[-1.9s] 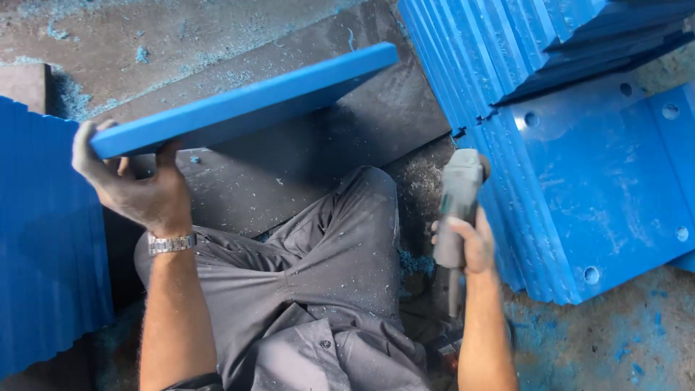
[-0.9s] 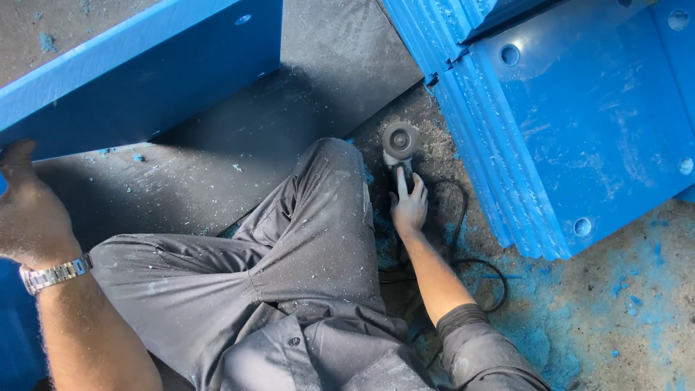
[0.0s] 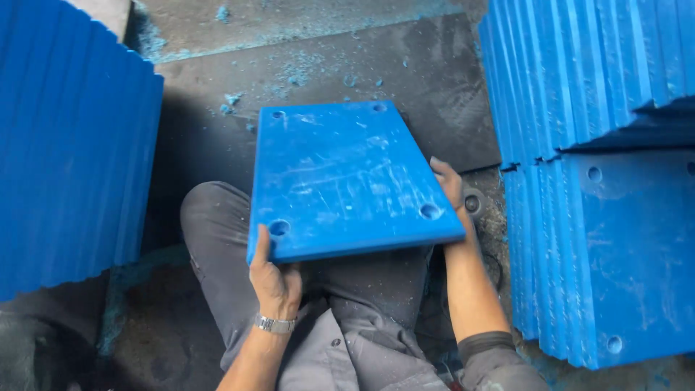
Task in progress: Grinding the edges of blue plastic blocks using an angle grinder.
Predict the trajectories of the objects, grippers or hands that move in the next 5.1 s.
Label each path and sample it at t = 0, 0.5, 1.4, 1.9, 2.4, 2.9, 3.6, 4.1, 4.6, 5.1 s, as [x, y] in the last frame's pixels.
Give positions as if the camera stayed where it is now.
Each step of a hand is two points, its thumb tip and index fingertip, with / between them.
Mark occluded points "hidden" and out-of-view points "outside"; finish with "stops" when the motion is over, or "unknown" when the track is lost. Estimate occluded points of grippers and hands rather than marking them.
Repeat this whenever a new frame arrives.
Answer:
blue plastic block with four holes: [342, 176] [314, 190] outside outside outside outside hidden hidden hidden hidden
blue plastic block with four holes: [643, 255] [643, 255] [643, 255] [643, 255] [643, 255] [643, 255] [621, 256] [593, 263] [576, 292] [634, 353]
left hand: [262, 230]/[271, 217] [221, 289]/[223, 261] outside outside outside unknown
right hand: [439, 163]/[409, 167] [409, 220]/[388, 210] [24, 167]/[44, 156] outside outside [268, 194]/[273, 199] [552, 326]/[605, 338] [519, 354]/[566, 351] outside outside

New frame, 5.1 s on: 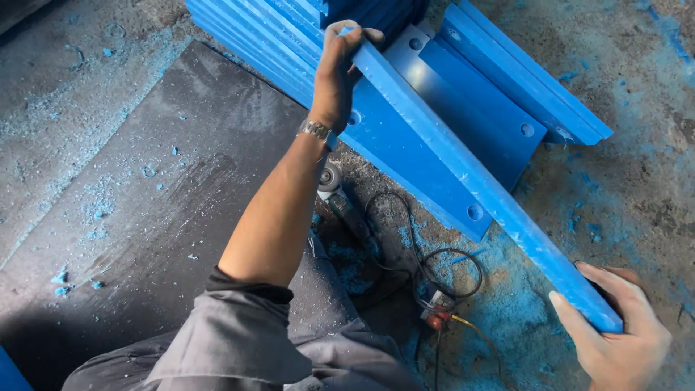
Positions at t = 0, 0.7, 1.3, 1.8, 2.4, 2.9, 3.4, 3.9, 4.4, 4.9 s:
angle grinder: [342, 206] [342, 206] [342, 206] [342, 206] [342, 206] [338, 191] [313, 200] [272, 172] [264, 170] [265, 172]
blue plastic block with four holes: [478, 185] [225, 317] [4, 304] [6, 268] [80, 231] [96, 230] [48, 250] [51, 263] stops
left hand: [350, 35]/[359, 30] [44, 201]/[46, 196] outside [19, 286]/outside [147, 218]/[104, 225] [148, 220]/[106, 226] [143, 224]/[100, 232] [150, 231]/[113, 237] [158, 235]/[121, 239] [157, 236]/[120, 237]
right hand: [560, 291]/[591, 273] [493, 278]/[501, 229] [216, 177]/[197, 152] [201, 172]/[175, 149] [350, 229]/[372, 212] [340, 216]/[358, 199] [333, 235]/[329, 213] [287, 198]/[288, 175] [273, 190]/[279, 162] [275, 195]/[281, 168]

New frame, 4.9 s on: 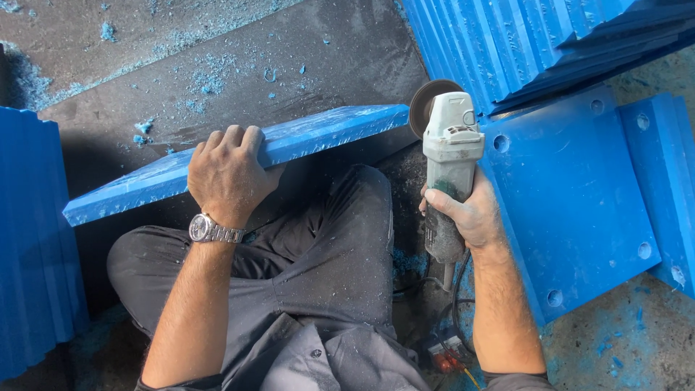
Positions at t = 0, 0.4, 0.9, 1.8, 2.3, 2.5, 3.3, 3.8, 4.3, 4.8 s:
angle grinder: [451, 174] [445, 176] [437, 181] [358, 194] [335, 193] [307, 203] [338, 189] [238, 215] [276, 204] [248, 218]
blue plastic block with four holes: [241, 157] [239, 156] [245, 154] [247, 152] [251, 152] [242, 143] [246, 136] [249, 141] [242, 135] [236, 136]
left hand: [282, 159]/[254, 142] [282, 157]/[254, 141] [282, 159]/[257, 138] [271, 153]/[251, 135] [204, 179]/[153, 167] [180, 177]/[124, 171] [156, 175]/[99, 163] [159, 177]/[103, 167] [151, 171]/[99, 160] [154, 170]/[100, 158]
right hand: [428, 194]/[437, 167] [420, 195]/[432, 166] [412, 196]/[425, 168] [347, 218]/[358, 187] [326, 220]/[339, 187] [302, 228]/[315, 196] [340, 191]/[342, 177] [249, 218]/[262, 197] [276, 203]/[286, 186] [244, 214]/[259, 195]

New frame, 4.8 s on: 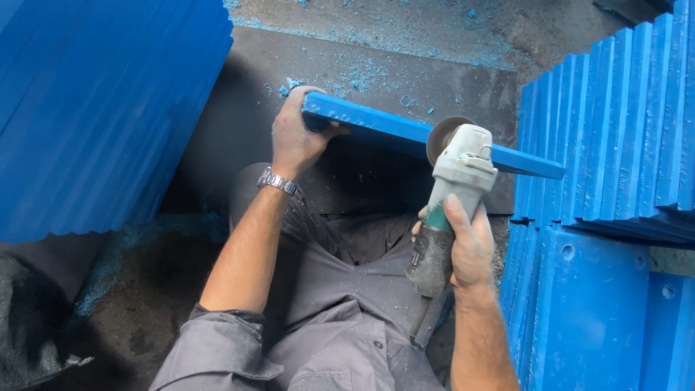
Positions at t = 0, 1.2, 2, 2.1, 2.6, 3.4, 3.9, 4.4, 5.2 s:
angle grinder: [453, 204] [393, 176] [372, 172] [391, 182] [381, 193] [568, 278] [531, 265] [551, 268] [559, 270]
blue plastic block with four holes: [432, 137] [437, 142] [437, 143] [440, 145] [432, 143] [411, 151] [406, 146] [404, 160] [411, 157]
left hand: [344, 124]/[319, 93] [342, 126]/[319, 91] [339, 124]/[320, 93] [341, 126]/[320, 93] [323, 128]/[316, 99] [336, 136]/[316, 98] [429, 162]/[419, 141] [412, 175]/[413, 159] [422, 173]/[422, 152]
right hand: [445, 200]/[438, 190] [380, 174]/[383, 164] [360, 170]/[364, 162] [378, 180]/[378, 171] [383, 191]/[375, 185] [584, 277]/[561, 261] [535, 272]/[521, 251] [561, 270]/[537, 255] [567, 276]/[548, 258]

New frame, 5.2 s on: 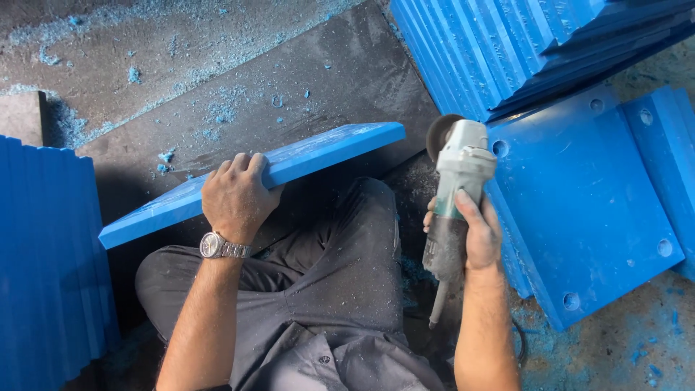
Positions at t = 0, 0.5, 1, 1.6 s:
angle grinder: [456, 195] [465, 255] [499, 273] [452, 231]
blue plastic block with four holes: [255, 177] [231, 155] [222, 99] [236, 131]
left hand: [280, 182]/[261, 166] [362, 105]/[364, 83] [294, 11]/[283, 2] [162, 189]/[122, 162]
right hand: [459, 200]/[446, 186] [467, 250]/[454, 238] [503, 274]/[488, 255] [453, 248]/[441, 211]

